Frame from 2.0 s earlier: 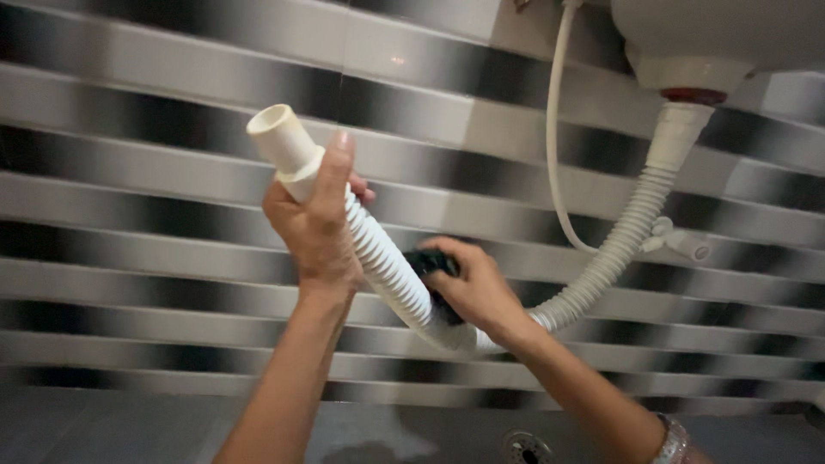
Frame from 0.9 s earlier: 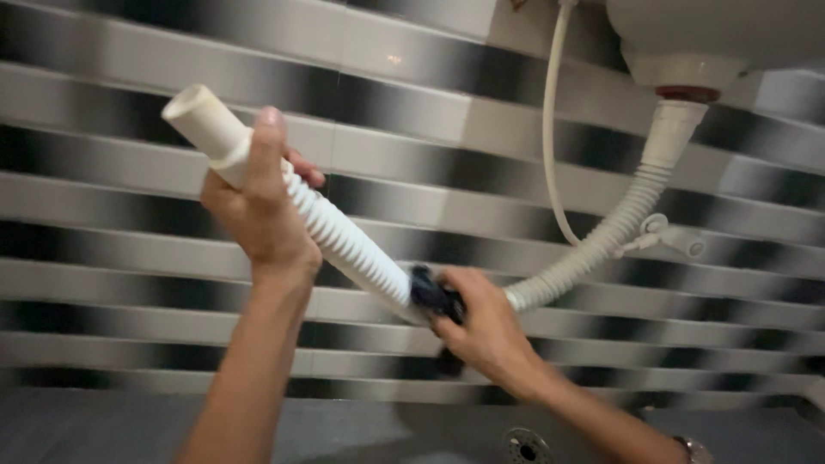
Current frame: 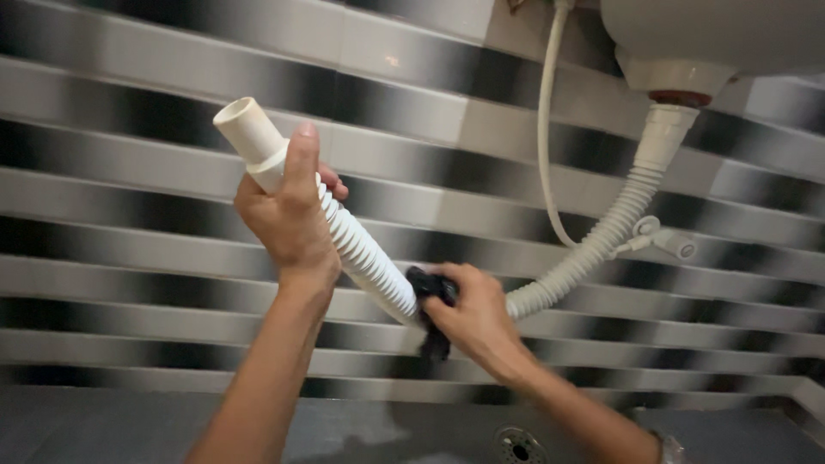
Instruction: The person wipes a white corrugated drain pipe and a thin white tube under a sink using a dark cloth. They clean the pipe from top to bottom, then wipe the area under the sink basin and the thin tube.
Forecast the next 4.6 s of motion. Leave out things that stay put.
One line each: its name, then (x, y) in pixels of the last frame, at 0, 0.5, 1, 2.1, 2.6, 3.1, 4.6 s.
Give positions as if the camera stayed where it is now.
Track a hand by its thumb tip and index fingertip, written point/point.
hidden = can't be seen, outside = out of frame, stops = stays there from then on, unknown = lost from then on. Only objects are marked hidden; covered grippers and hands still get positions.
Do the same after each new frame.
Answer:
white corrugated drain pipe: (518, 304) (517, 296) (460, 331) (472, 335) (524, 297) (512, 349) (588, 357)
dark cloth: (433, 303) (436, 299) (390, 241) (422, 286) (445, 308) (475, 313) (547, 430)
left hand: (304, 129)/(311, 153) (279, 116)/(290, 144) (313, 127)/(322, 158) (330, 138)/(332, 164) (281, 122)/(290, 146) (293, 254)/(295, 275) (505, 424)/(492, 410)
right hand: (432, 298)/(434, 269) (433, 292)/(433, 269) (390, 237)/(386, 228) (416, 273)/(415, 262) (441, 300)/(436, 280) (470, 307)/(466, 294) (539, 421)/(553, 407)

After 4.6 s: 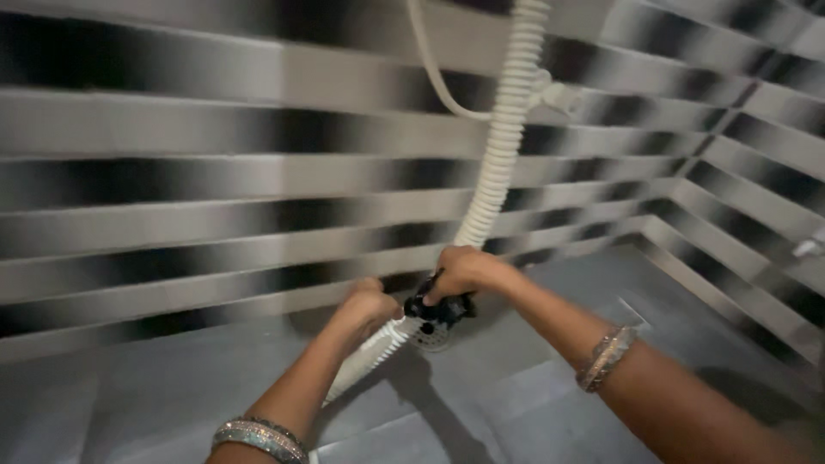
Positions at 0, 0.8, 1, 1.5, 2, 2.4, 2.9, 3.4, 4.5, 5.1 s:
white corrugated drain pipe: (477, 229) (490, 213) (504, 211) (519, 211) (516, 215) (516, 213) (513, 214) (496, 213) (520, 194) outside
dark cloth: (441, 309) (457, 272) (477, 263) (512, 259) (509, 264) (508, 266) (506, 269) (491, 274) (486, 275) (453, 115)
left hand: (399, 314)/(386, 302) (428, 290)/(425, 261) (434, 287)/(435, 258) (462, 282)/(455, 251) (470, 284)/(465, 253) (467, 282)/(463, 259) (465, 282)/(461, 261) (461, 289)/(453, 272) (443, 232)/(431, 221) (413, 101)/(412, 77)
right hand: (432, 303)/(445, 285) (451, 244)/(456, 251) (468, 236)/(481, 235) (495, 235)/(511, 224) (492, 239)/(511, 226) (490, 241)/(507, 229) (487, 244)/(502, 235) (472, 249)/(491, 240) (462, 259)/(473, 247) (438, 112)/(442, 72)

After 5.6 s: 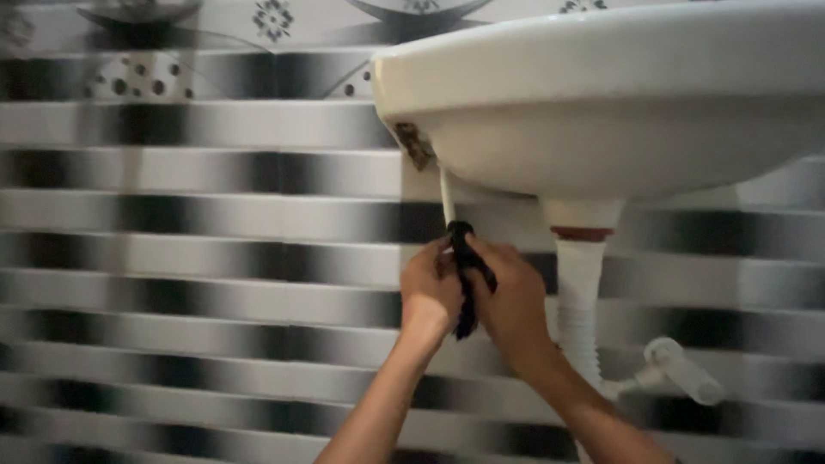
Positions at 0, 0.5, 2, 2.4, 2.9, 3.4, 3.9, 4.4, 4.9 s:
dark cloth: (467, 273) (444, 217) (439, 240) (437, 254) (448, 253) (455, 296) (453, 299) (450, 279) (449, 300)
left hand: (450, 265)/(456, 244) (431, 229)/(441, 216) (430, 246)/(433, 223) (428, 247)/(435, 243) (427, 239)/(432, 239) (422, 251)/(432, 240) (443, 221)/(447, 206) (448, 218)/(448, 214) (454, 222)/(451, 220)
right hand: (474, 267)/(470, 233) (448, 221)/(444, 189) (449, 228)/(440, 209) (439, 252)/(434, 235) (447, 254)/(445, 244) (453, 274)/(455, 270) (452, 263)/(449, 252) (448, 252)/(453, 235) (452, 250)/(467, 243)

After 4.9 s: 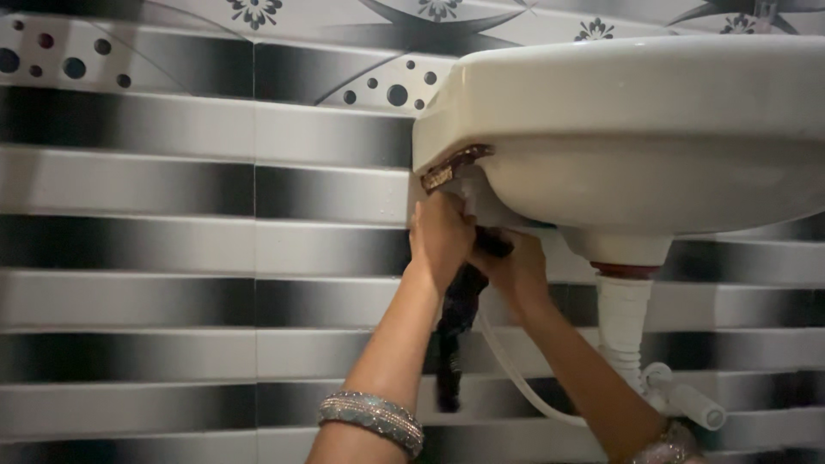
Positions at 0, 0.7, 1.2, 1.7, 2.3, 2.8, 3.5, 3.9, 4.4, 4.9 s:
dark cloth: (460, 303) (461, 323) (458, 324) (464, 311) (457, 339) (456, 311) (462, 325) (464, 297) (466, 294) (474, 305)
right hand: (464, 248)/(477, 239) (465, 286)/(471, 275) (460, 277)/(476, 276) (463, 269)/(487, 265) (460, 302)/(484, 289) (457, 298)/(483, 270) (465, 301)/(490, 288) (461, 269)/(490, 262) (462, 254)/(487, 244) (462, 257)/(491, 243)

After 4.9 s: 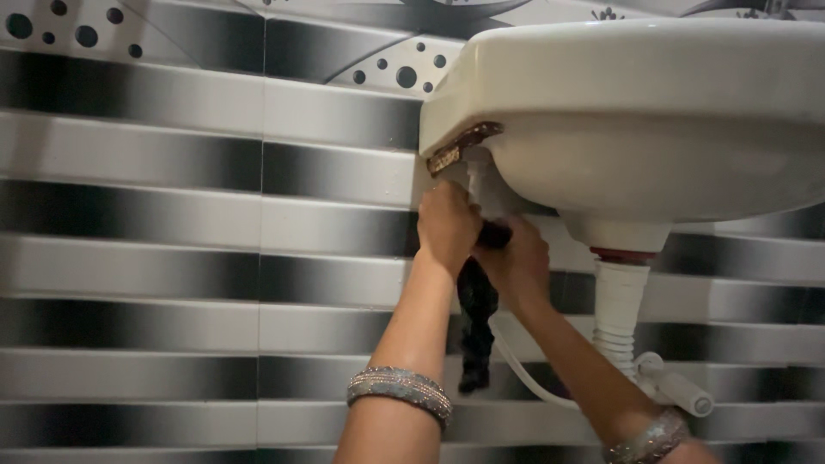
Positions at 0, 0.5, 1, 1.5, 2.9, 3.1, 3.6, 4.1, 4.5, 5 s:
dark cloth: (477, 294) (473, 293) (477, 308) (479, 310) (471, 314) (484, 322) (497, 313) (505, 252) (497, 265) (496, 254)
left hand: (476, 208)/(467, 205) (476, 206)/(468, 203) (472, 203)/(464, 198) (475, 209)/(468, 205) (468, 196)/(465, 196) (461, 251)/(464, 237) (477, 294)/(474, 293) (464, 243)/(472, 227) (482, 227)/(480, 217) (478, 210)/(479, 207)
right hand: (466, 246)/(495, 234) (466, 243)/(489, 236) (465, 266)/(492, 253) (469, 265)/(490, 259) (458, 255)/(474, 243) (475, 270)/(483, 254) (516, 256)/(523, 239) (511, 233)/(528, 214) (480, 268)/(484, 266) (483, 256)/(489, 247)

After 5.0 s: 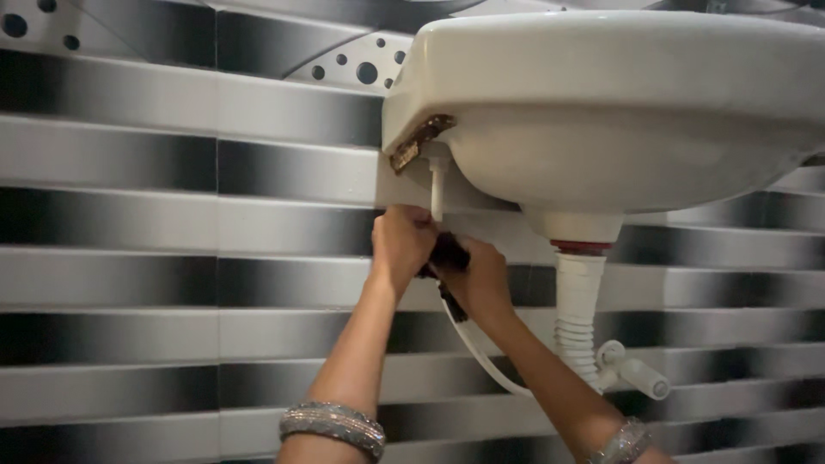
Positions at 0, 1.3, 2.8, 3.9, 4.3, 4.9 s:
dark cloth: (449, 260) (444, 281) (446, 289) (447, 322) (449, 295) (455, 300)
left hand: (429, 218)/(430, 215) (431, 221)/(426, 222) (433, 228)/(427, 229) (422, 254)/(423, 254) (431, 253)/(425, 254) (439, 258)/(434, 260)
right hand: (435, 264)/(442, 254) (438, 290)/(442, 272) (437, 293)/(446, 275) (445, 326)/(447, 305) (443, 304)/(443, 282) (447, 309)/(449, 286)

